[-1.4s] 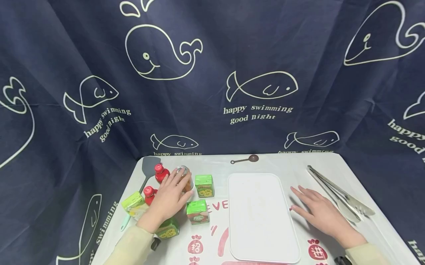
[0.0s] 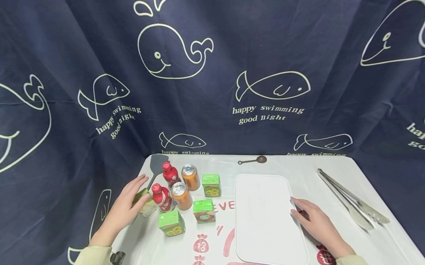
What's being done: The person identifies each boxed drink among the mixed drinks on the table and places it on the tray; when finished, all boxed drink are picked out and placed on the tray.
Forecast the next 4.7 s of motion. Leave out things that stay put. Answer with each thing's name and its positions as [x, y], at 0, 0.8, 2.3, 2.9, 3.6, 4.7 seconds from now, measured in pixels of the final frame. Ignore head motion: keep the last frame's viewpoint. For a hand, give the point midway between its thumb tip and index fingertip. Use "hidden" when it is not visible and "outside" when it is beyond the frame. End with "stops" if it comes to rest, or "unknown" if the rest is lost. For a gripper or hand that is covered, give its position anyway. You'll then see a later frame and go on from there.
left hand: [152, 187] [147, 198] [143, 200] [142, 199] [139, 201] [135, 197]

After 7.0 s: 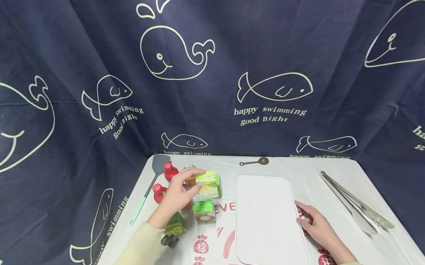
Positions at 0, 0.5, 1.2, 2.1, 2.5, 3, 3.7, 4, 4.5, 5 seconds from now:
yellow-green and white drink carton: [207, 185] [222, 182] [237, 184] [263, 187] [273, 189] [281, 191] stops
left hand: [207, 180] [223, 177] [238, 178] [266, 182] [276, 184] [283, 185] [283, 184] [283, 184] [274, 185] [255, 190]

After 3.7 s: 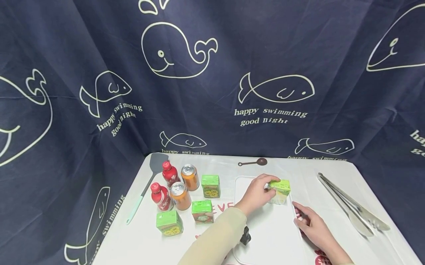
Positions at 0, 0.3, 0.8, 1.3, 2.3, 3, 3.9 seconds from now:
left hand: [282, 185] [282, 186] [273, 186] [255, 191] [202, 203] [179, 214] [168, 222]

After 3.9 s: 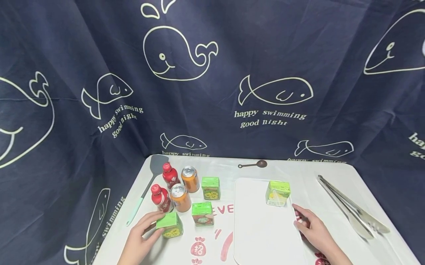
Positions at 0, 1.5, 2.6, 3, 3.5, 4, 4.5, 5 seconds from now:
green carton with yellow print: [170, 225] [173, 225] [201, 225] [218, 222] [241, 218] [262, 219] [278, 224] [285, 227]
left hand: [168, 223] [171, 224] [199, 221] [218, 218] [242, 215] [265, 215] [281, 221] [288, 223]

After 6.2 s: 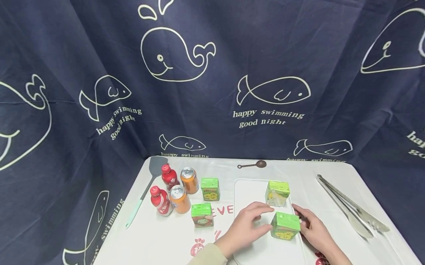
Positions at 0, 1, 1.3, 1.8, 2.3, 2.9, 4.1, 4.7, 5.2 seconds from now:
green and brown drink carton: [203, 215] [203, 215] [203, 215] [203, 215] [203, 215] [203, 215] [207, 215] [219, 209] [233, 201]
left hand: [278, 219] [225, 212] [214, 212] [200, 214] [199, 213] [199, 213] [203, 212] [215, 205] [230, 195]

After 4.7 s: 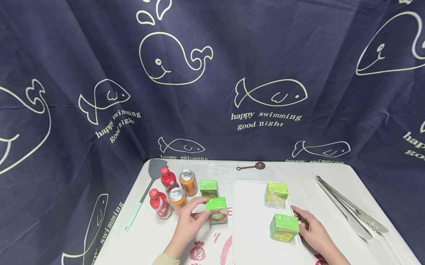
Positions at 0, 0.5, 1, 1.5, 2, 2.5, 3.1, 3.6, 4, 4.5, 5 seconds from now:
green and brown drink carton: [217, 211] [231, 202] [242, 198] [247, 195] stops
left hand: [214, 207] [229, 197] [241, 192] [247, 189] [246, 187] [246, 187] [246, 188] [236, 190] [218, 184] [212, 185] [211, 187]

